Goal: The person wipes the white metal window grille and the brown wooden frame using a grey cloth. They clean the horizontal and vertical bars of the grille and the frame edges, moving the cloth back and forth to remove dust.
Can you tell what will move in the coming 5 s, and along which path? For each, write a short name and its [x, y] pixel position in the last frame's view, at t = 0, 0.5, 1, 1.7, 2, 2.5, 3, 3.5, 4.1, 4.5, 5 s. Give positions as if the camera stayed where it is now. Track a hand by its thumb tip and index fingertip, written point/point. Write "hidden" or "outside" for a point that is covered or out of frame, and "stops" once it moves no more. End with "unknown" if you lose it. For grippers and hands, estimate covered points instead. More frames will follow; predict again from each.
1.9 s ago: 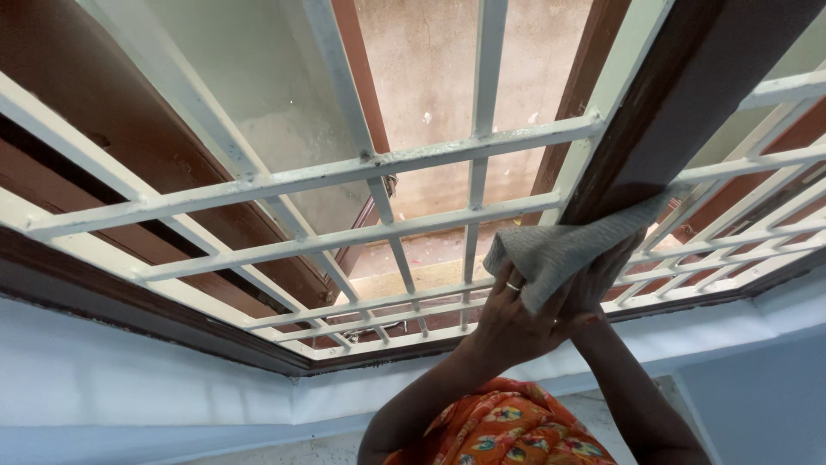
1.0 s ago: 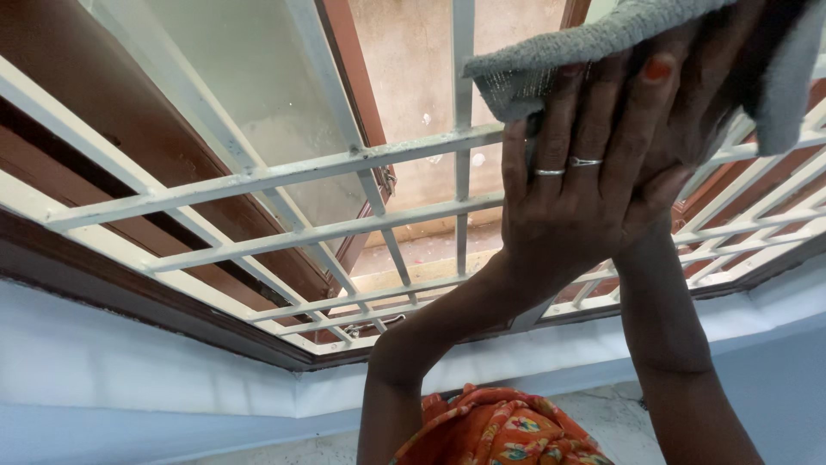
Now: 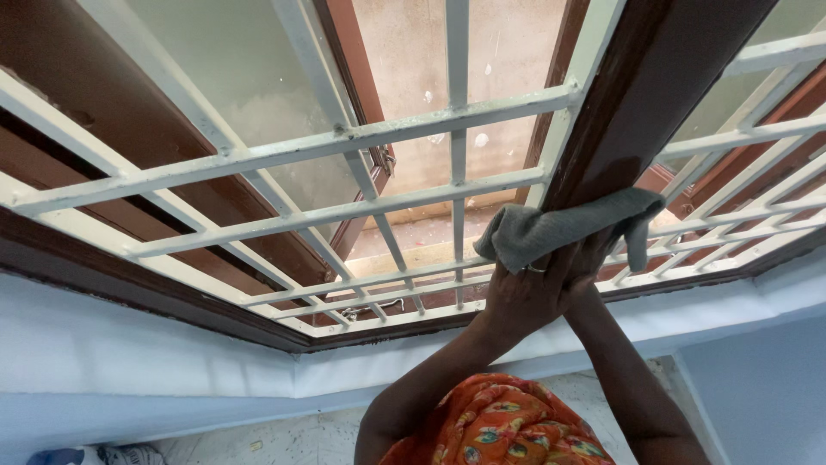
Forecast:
grey cloth: [570, 225] [544, 268] [550, 259] [610, 107] [594, 93] [506, 123] [422, 138] [318, 163] [224, 182] [306, 191] [387, 181]
left hand: [590, 285]/[578, 236] [562, 315]/[548, 274] [562, 313]/[552, 271] [602, 250]/[574, 159] [574, 241]/[535, 143] [508, 250]/[451, 158] [434, 256]/[358, 179] [345, 267]/[236, 203] [259, 274]/[119, 226] [335, 271]/[226, 221] [416, 274]/[335, 201]
right hand: [531, 242]/[579, 209] [507, 279]/[540, 251] [512, 269]/[545, 241] [543, 162]/[601, 120] [501, 152]/[544, 98] [427, 180]/[444, 131] [364, 201]/[363, 153] [319, 233]/[305, 190] [286, 267]/[259, 242] [309, 257]/[292, 222] [332, 238]/[329, 190]

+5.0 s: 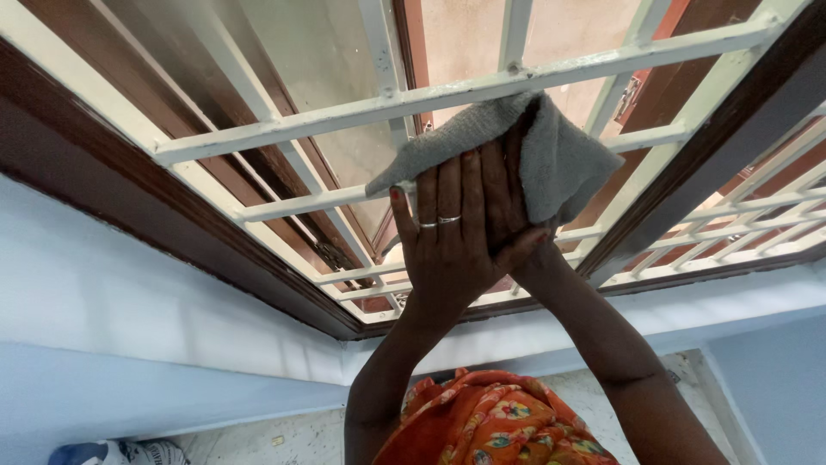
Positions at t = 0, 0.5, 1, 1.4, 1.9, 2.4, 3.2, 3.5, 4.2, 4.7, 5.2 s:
grey cloth: [523, 142] [540, 140] [531, 157] [535, 160] [491, 155] [310, 182] [399, 182] [336, 203] [338, 211] [353, 235] [346, 232]
left hand: [544, 236]/[473, 162] [564, 196]/[504, 121] [566, 233]/[513, 169] [551, 270]/[495, 179] [491, 279]/[433, 200] [369, 263]/[275, 230] [451, 271]/[376, 202] [392, 274]/[296, 222] [386, 256]/[325, 218] [385, 277]/[357, 248] [377, 261]/[350, 240]
right hand: [452, 203]/[461, 152] [477, 195]/[502, 143] [490, 211]/[499, 171] [516, 204]/[526, 181] [439, 217]/[459, 176] [307, 257]/[290, 215] [389, 233]/[418, 183] [336, 253]/[338, 208] [353, 245]/[339, 215] [361, 278]/[353, 240] [376, 273]/[370, 230]

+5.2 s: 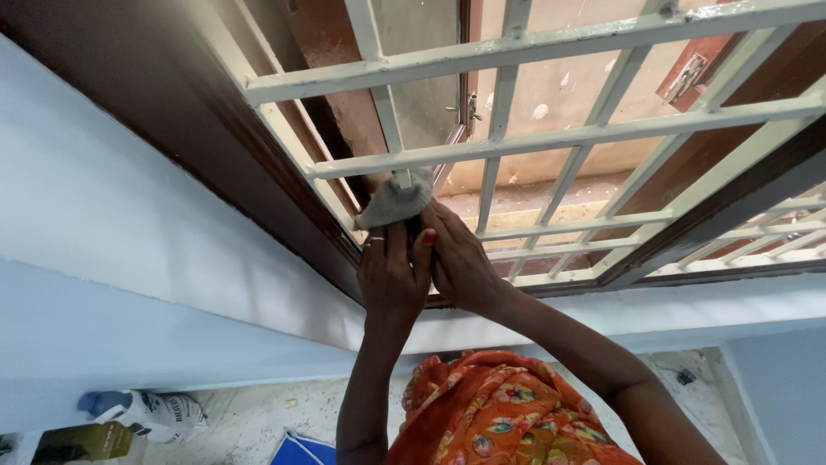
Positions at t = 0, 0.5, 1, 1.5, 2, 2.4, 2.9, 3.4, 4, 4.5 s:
grey cloth: [398, 200] [404, 216] [408, 246] [427, 255] [482, 251] [501, 236] [536, 190] [520, 215] [458, 227] [464, 225]
left hand: [428, 232]/[400, 208] [419, 250]/[405, 227] [435, 279]/[420, 259] [468, 283]/[453, 265] [529, 270]/[518, 251] [552, 259]/[537, 226] [557, 198]/[551, 174] [541, 234]/[530, 217] [474, 246]/[462, 216] [471, 252]/[446, 216]
right hand: [424, 245]/[423, 199] [422, 261]/[424, 218] [435, 288]/[430, 254] [471, 289]/[466, 257] [544, 277]/[555, 239] [559, 267]/[567, 222] [591, 191]/[592, 152] [574, 220]/[583, 205] [516, 257]/[515, 225] [478, 261]/[495, 216]

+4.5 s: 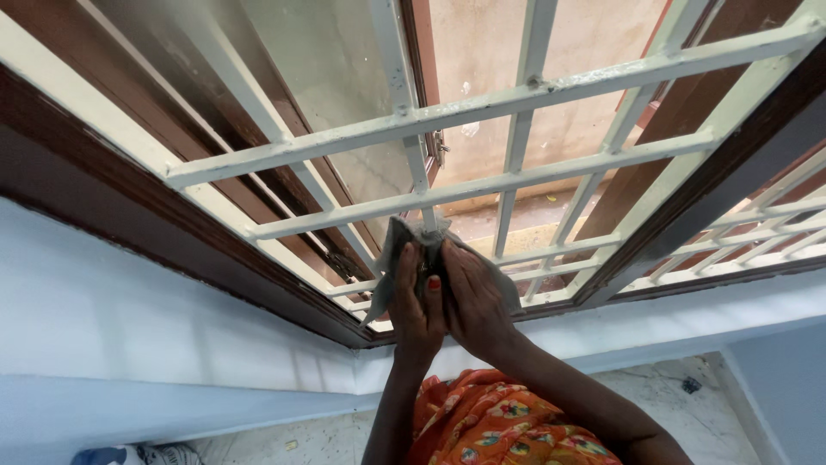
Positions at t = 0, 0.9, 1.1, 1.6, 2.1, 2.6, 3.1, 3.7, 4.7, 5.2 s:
grey cloth: [423, 252] [407, 223] [413, 244] [442, 270] [513, 262] [578, 243] [570, 222] [582, 196] [707, 205] [720, 172]
left hand: [433, 278]/[406, 245] [462, 262]/[420, 211] [468, 284]/[429, 241] [493, 314]/[454, 274] [568, 308]/[530, 263] [633, 293]/[600, 248] [634, 271]/[583, 223] [656, 249]/[595, 193] [722, 303]/[700, 227] [673, 272]/[655, 221]
right hand: [440, 285]/[449, 243] [432, 245]/[446, 197] [440, 272]/[452, 229] [466, 286]/[465, 265] [538, 277]/[543, 257] [594, 261]/[613, 232] [578, 261]/[608, 214] [596, 225]/[627, 179] [654, 260]/[718, 247] [653, 208]/[721, 179]

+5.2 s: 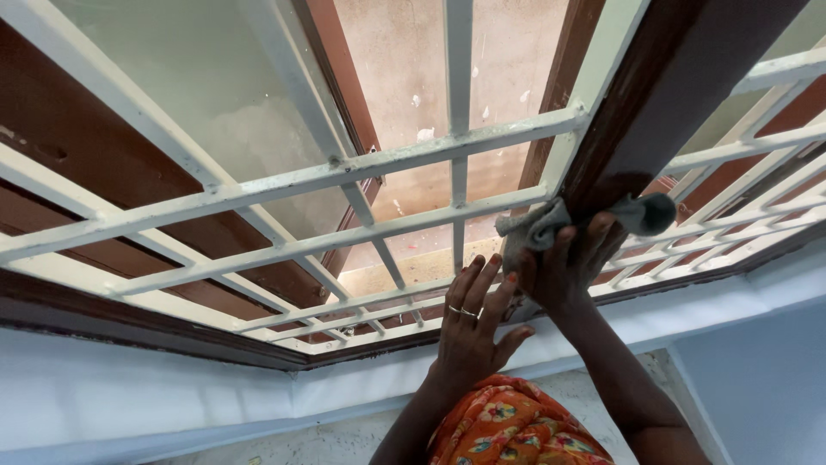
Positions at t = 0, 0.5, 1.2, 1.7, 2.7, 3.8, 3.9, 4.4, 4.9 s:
grey cloth: [574, 222] [589, 216] [620, 231] [612, 230] [568, 257] [605, 285] [611, 287] [613, 229] [585, 233]
left hand: [536, 329]/[512, 278] [552, 333]/[535, 295] [560, 245]/[564, 208] [572, 248]/[561, 203] [520, 226]/[535, 212] [625, 270]/[621, 247] [633, 273]/[626, 246] [618, 293]/[630, 283] [589, 314]/[567, 246]
right hand: [525, 256]/[570, 233] [536, 235]/[590, 223] [738, 265]/[747, 251] [707, 257]/[703, 262] [617, 217]/[643, 194] [649, 358]/[627, 359] [598, 351]/[583, 330] [547, 252]/[591, 215] [562, 250]/[610, 230]

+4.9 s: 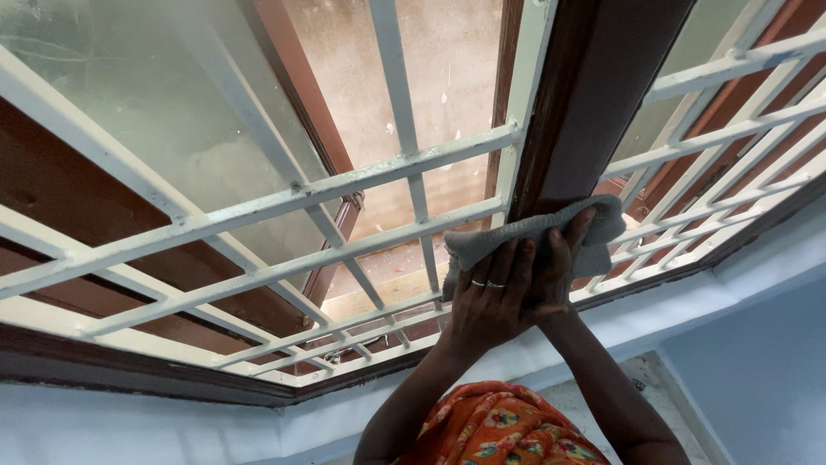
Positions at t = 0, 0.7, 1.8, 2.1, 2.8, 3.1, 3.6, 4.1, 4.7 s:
grey cloth: [542, 235] [608, 100] [696, 87] [722, 83] [572, 188] [537, 242] [509, 288] [567, 175] [558, 161]
left hand: [555, 313]/[526, 249] [592, 241]/[561, 137] unknown
right hand: [524, 254]/[562, 231] [536, 155]/[601, 108] unknown

